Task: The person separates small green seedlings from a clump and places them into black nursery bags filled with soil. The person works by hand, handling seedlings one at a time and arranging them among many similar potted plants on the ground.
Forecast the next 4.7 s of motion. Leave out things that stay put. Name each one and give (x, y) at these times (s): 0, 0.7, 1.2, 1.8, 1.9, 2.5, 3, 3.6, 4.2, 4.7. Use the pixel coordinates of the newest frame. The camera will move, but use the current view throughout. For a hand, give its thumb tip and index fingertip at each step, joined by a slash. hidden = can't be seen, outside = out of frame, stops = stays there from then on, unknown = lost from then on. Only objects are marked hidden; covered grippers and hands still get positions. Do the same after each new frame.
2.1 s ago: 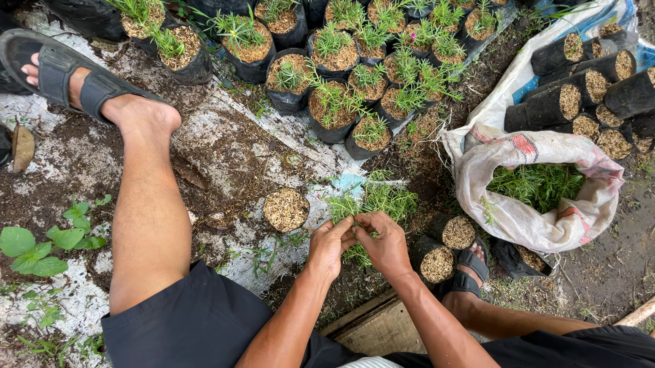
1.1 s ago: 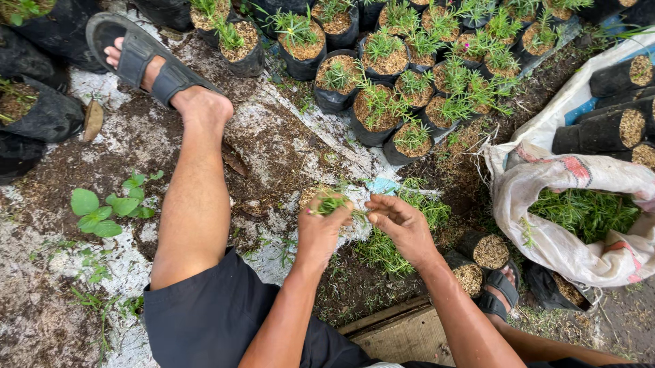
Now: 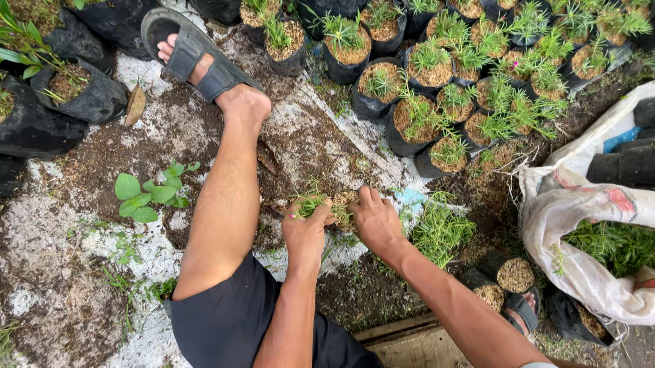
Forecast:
black nursery bag of soil: (342, 211) (351, 211) (362, 213) (354, 214) (353, 213) (352, 217) (345, 185) (300, 81) stops
bunch of green seedlings: (312, 204) (330, 203) (354, 205) (355, 213) (353, 211) (354, 212) (341, 178) (295, 68) stops
left hand: (327, 205)/(321, 200) (342, 201)/(337, 199) (354, 211)/(346, 201) (344, 233)/(344, 207) (344, 234)/(337, 203) (343, 228)/(323, 215) (323, 195)/(331, 199) (290, 92)/(295, 102) (309, 127)/(309, 129) (307, 146)/(308, 148)
right hand: (362, 230)/(354, 216) (367, 233)/(360, 215) (375, 222)/(380, 201) (367, 209)/(357, 194) (370, 219)/(363, 195) (373, 223)/(372, 196) (400, 217)/(405, 204) (398, 246)/(402, 237) (343, 73)/(350, 65) (424, 22)/outside

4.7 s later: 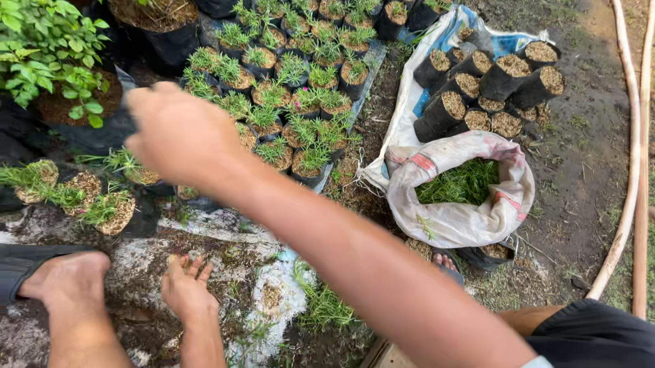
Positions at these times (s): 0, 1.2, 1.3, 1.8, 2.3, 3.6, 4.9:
black nursery bag of soil: (441, 116) (422, 81) (401, 84) (229, 309) (240, 296) stops
right hand: (133, 149)/(139, 118) (434, 100)/(425, 104) (419, 110)/(411, 115) (256, 288)/(268, 292) (279, 271)/(284, 252) (312, 285)/(315, 277) (318, 313)/(307, 295)

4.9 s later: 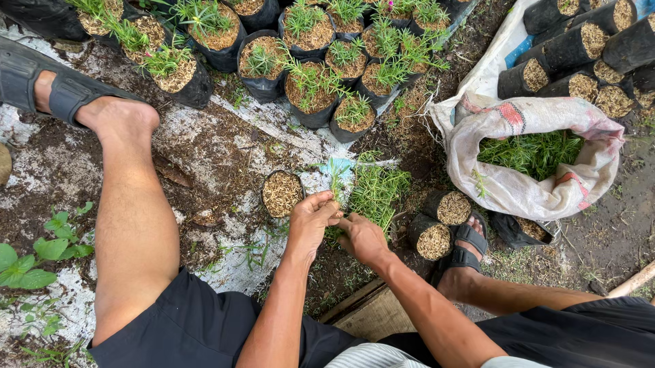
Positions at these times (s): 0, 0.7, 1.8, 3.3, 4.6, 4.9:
left hand: (336, 205)/(333, 194) (327, 198)/(326, 193) (335, 198)/(333, 195) (342, 204)/(342, 201) (332, 200)/(333, 198) (344, 204)/(346, 202)
right hand: (344, 236)/(339, 216) (358, 172)/(362, 173) (380, 205)/(383, 207) (393, 190)/(392, 184) (379, 182)/(382, 184) (380, 190)/(378, 191)

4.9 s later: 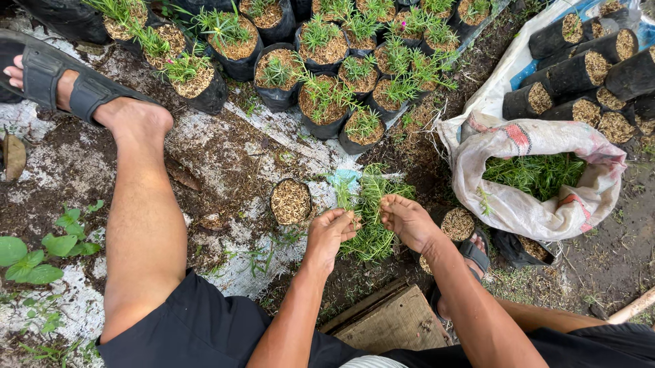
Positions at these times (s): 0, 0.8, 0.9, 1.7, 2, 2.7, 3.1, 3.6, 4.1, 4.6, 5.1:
bunch of green seedlings: (344, 197) (350, 203) (349, 205) (343, 201) (342, 198) (344, 203) (342, 198) (341, 200) (339, 208) (332, 203) (334, 203)
right hand: (386, 203)/(384, 205) (360, 211)/(358, 212) (360, 211)/(358, 210) (388, 190)/(382, 184) (406, 195)/(405, 192) (377, 214)/(374, 212) (361, 219)/(359, 216) (357, 227)/(358, 213) (361, 232)/(358, 225) (374, 202)/(377, 200) (394, 210)/(388, 204)

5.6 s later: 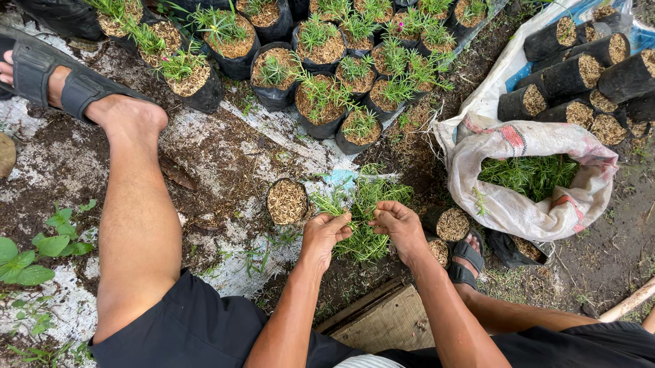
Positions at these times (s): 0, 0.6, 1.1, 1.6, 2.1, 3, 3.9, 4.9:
bunch of green seedlings: (331, 204) (331, 205) (313, 209) (192, 198) (198, 208) (228, 217) (257, 202) (267, 200)
left hand: (348, 216)/(347, 218) (348, 217)/(345, 219) (341, 211)/(341, 207) (246, 186)/(236, 180) (247, 200)/(240, 194) (260, 209)/(254, 203) (270, 204)/(263, 193) (270, 213)/(272, 192)
right hand: (377, 211)/(375, 207) (359, 227)/(356, 215) (354, 221)/(349, 214) (297, 232)/(288, 197) (295, 229)/(283, 203) (298, 211)/(289, 207) (299, 222)/(285, 198) (290, 213)/(282, 189)

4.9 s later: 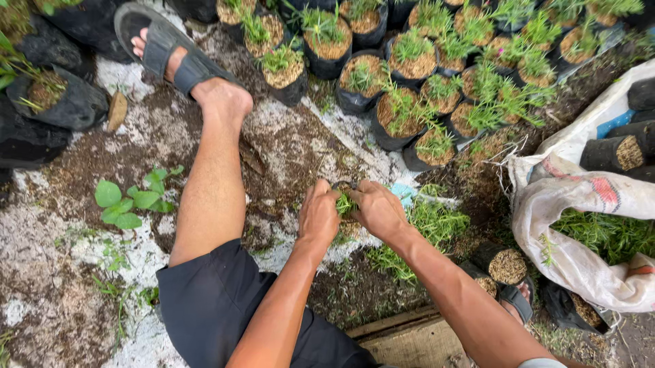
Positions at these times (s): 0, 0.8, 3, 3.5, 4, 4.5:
black nursery bag of soil: (346, 200) (316, 114) hidden (317, 101) stops
bunch of green seedlings: (344, 202) (307, 109) hidden (307, 89) stops
black nursery bag of soil: hidden hidden outside (345, 181) (351, 190) (348, 192)
left hand: (333, 215)/(338, 194) (304, 130)/(310, 142) (393, 141)/(378, 133) (310, 171)/(317, 163) (346, 173)/(342, 165) (343, 179)/(330, 174)
right hand: (351, 218)/(349, 194) (388, 234)/(389, 226) outside (371, 180)/(367, 191) (451, 218)/(448, 219) (401, 244)/(404, 241)

